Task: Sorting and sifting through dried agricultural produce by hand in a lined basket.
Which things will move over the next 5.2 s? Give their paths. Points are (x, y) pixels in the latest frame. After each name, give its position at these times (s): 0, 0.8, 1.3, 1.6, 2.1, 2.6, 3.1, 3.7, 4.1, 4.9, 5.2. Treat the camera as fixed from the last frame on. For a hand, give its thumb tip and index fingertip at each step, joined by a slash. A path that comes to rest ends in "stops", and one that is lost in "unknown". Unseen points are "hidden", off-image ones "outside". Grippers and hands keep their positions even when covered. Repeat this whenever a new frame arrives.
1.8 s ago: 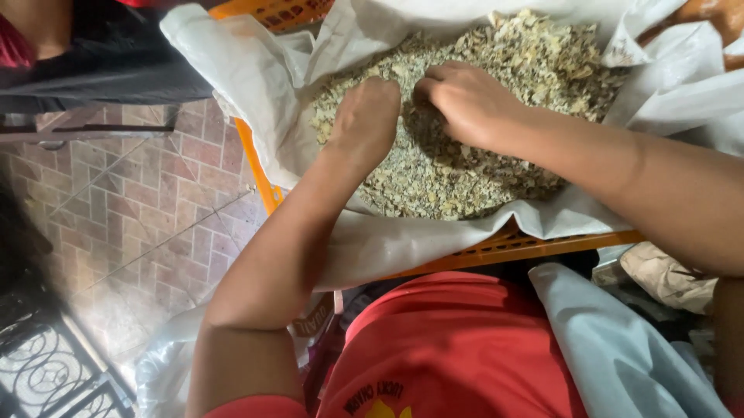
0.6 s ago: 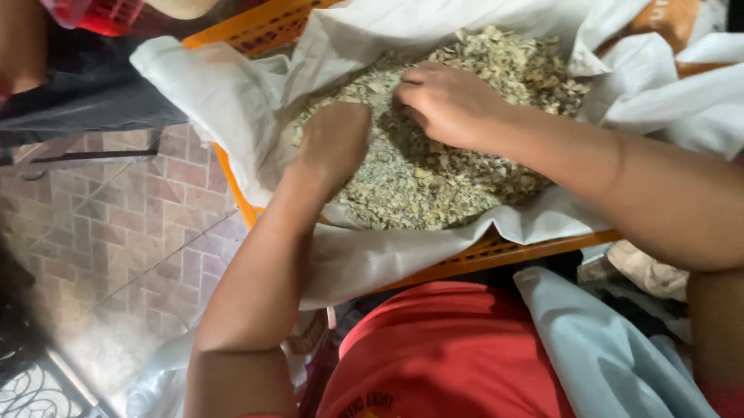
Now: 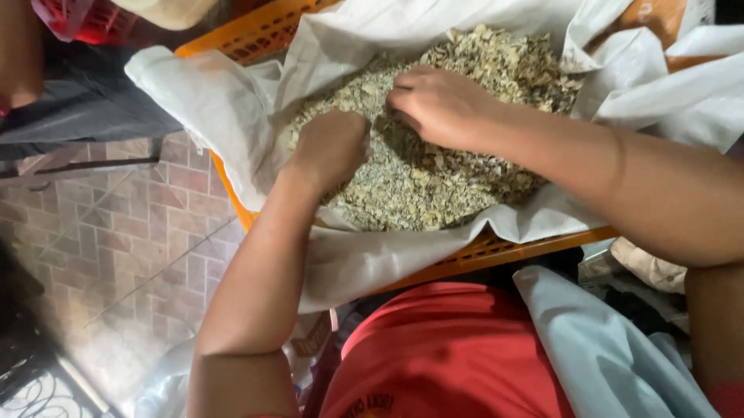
left hand: (358, 144)/(350, 151) (358, 146)/(347, 153) (351, 141)/(348, 154) (362, 150)/(358, 147) (369, 151)/(367, 145) (361, 135)/(369, 131) (382, 104)/(366, 119) (370, 100)/(349, 117) (339, 115)/(340, 116) (354, 114)/(344, 117) (365, 131)/(360, 101)
right hand: (418, 112)/(407, 116) (409, 117)/(402, 117) (422, 115)/(404, 122) (417, 119)/(403, 118) (399, 155)/(399, 150) (410, 143)/(400, 139) (397, 92)/(413, 101) (384, 96)/(409, 93) (386, 170)/(360, 161) (383, 107)/(399, 112) (391, 97)/(389, 104)

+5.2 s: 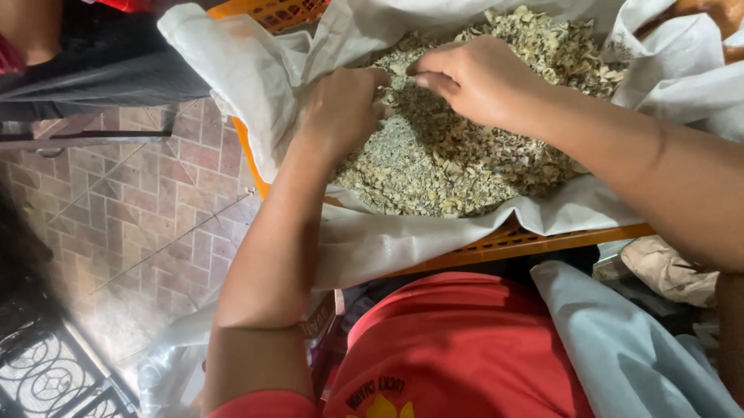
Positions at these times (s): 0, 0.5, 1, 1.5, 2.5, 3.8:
left hand: (392, 113)/(388, 82) (402, 132)/(430, 83) (415, 83)/(415, 82) (416, 77)/(413, 74) (379, 91)/(388, 90) (429, 137)/(430, 131)
right hand: (424, 78)/(420, 86) (441, 65)/(425, 61) (443, 61)/(422, 51) (427, 68)/(421, 59) (467, 65)/(433, 65) (436, 42)/(439, 47)

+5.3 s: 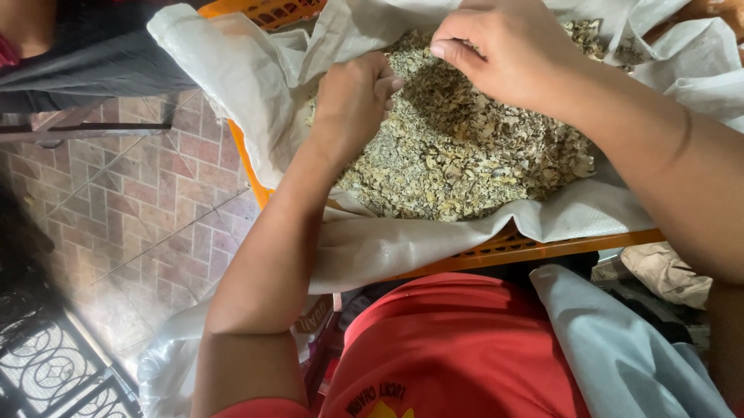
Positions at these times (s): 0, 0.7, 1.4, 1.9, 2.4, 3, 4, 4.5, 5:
left hand: (393, 78)/(389, 98) (383, 90)/(385, 99) (409, 127)/(422, 124) (378, 96)/(362, 111) (373, 97)/(371, 93) (381, 90)/(375, 103) (390, 101)/(384, 78) (388, 100)/(384, 82) (386, 97)/(373, 95)
right hand: (442, 49)/(443, 50) (440, 51)/(444, 53) (440, 51)/(443, 56) (437, 91)/(425, 100) (446, 130)/(418, 134) (445, 89)/(413, 93) (440, 113)/(420, 115) (400, 195)/(377, 178) (436, 217)/(391, 220)

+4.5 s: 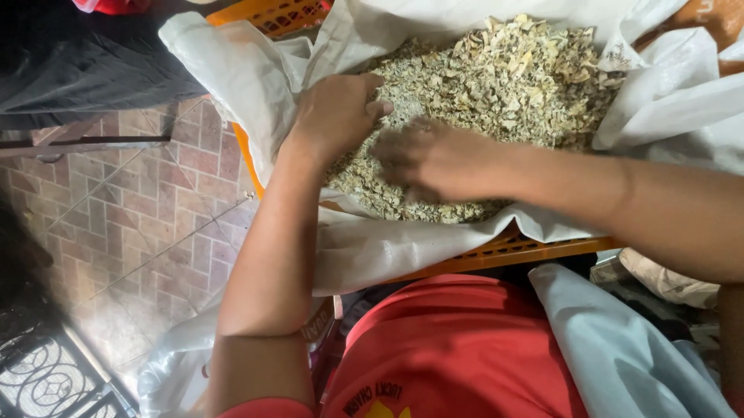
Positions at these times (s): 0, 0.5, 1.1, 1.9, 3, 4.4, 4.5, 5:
left hand: (388, 105)/(384, 88) (387, 102)/(374, 100) (380, 102)/(383, 79) (389, 105)/(375, 99) (491, 218)/(547, 189) (354, 114)/(376, 99) (347, 105)/(374, 101) (423, 163)/(436, 135)
right hand: (402, 197)/(379, 181) (438, 219)/(393, 222) (442, 94)/(417, 91) (511, 99)/(493, 81) (500, 94)/(450, 103) (494, 137)/(448, 129) (525, 111)/(462, 104) (486, 143)/(472, 132)

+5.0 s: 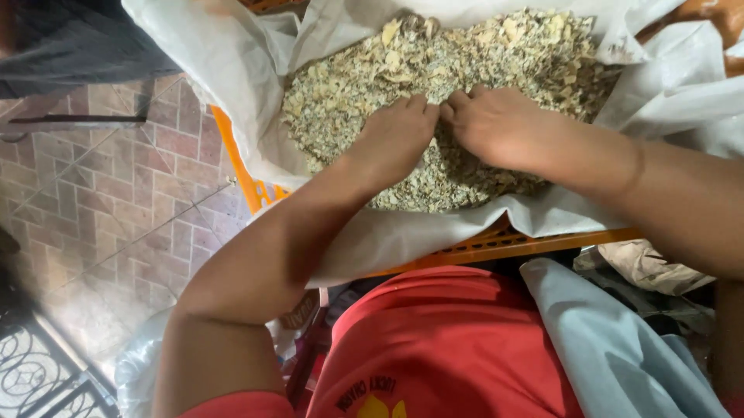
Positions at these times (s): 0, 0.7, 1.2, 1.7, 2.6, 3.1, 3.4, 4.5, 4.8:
left hand: (413, 152)/(428, 123) (419, 96)/(408, 95) (343, 90)/(364, 104) (409, 99)/(384, 106) (413, 129)/(421, 120) (418, 83)/(389, 77) (362, 86)/(397, 74) (396, 86)/(376, 80) (390, 71)/(387, 58)
right hand: (479, 132)/(466, 120) (471, 85)/(471, 84) (482, 101)/(436, 97) (481, 66)/(456, 69) (466, 116)/(446, 109) (456, 55)/(476, 61) (478, 55)/(456, 46) (480, 89)/(485, 93) (468, 76)/(456, 66)

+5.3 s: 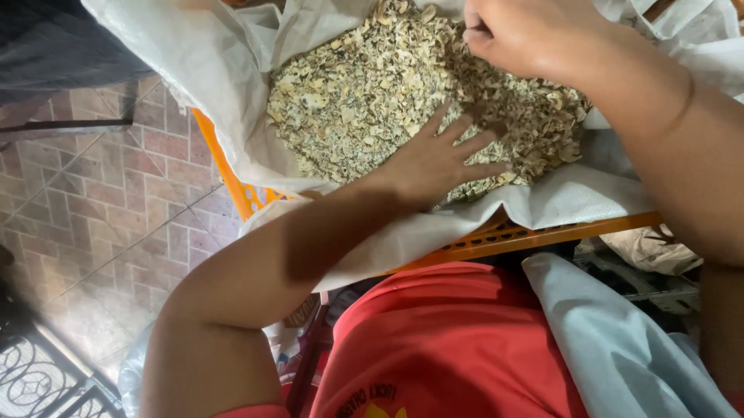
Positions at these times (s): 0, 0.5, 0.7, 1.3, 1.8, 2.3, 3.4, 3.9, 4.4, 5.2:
pile of dried greenish flakes: (425, 102) (428, 107) (428, 104) (430, 110) (430, 110) (425, 110) (426, 113) (424, 116) (428, 114) (434, 115)
left hand: (431, 174)/(512, 164) (401, 94)/(437, 87) (383, 66)/(406, 63) (436, 77)/(398, 93) (360, 101)/(396, 68) (402, 75)/(366, 89) (385, 75)/(385, 62) (387, 115)/(381, 76) (341, 72)/(360, 75) (392, 87)/(382, 81)
right hand: (475, 36)/(501, 54) (498, 26)/(497, 30) (482, 20)/(468, 22) (439, 94)/(421, 37) (485, 75)/(445, 68) (464, 42)/(476, 27) unknown

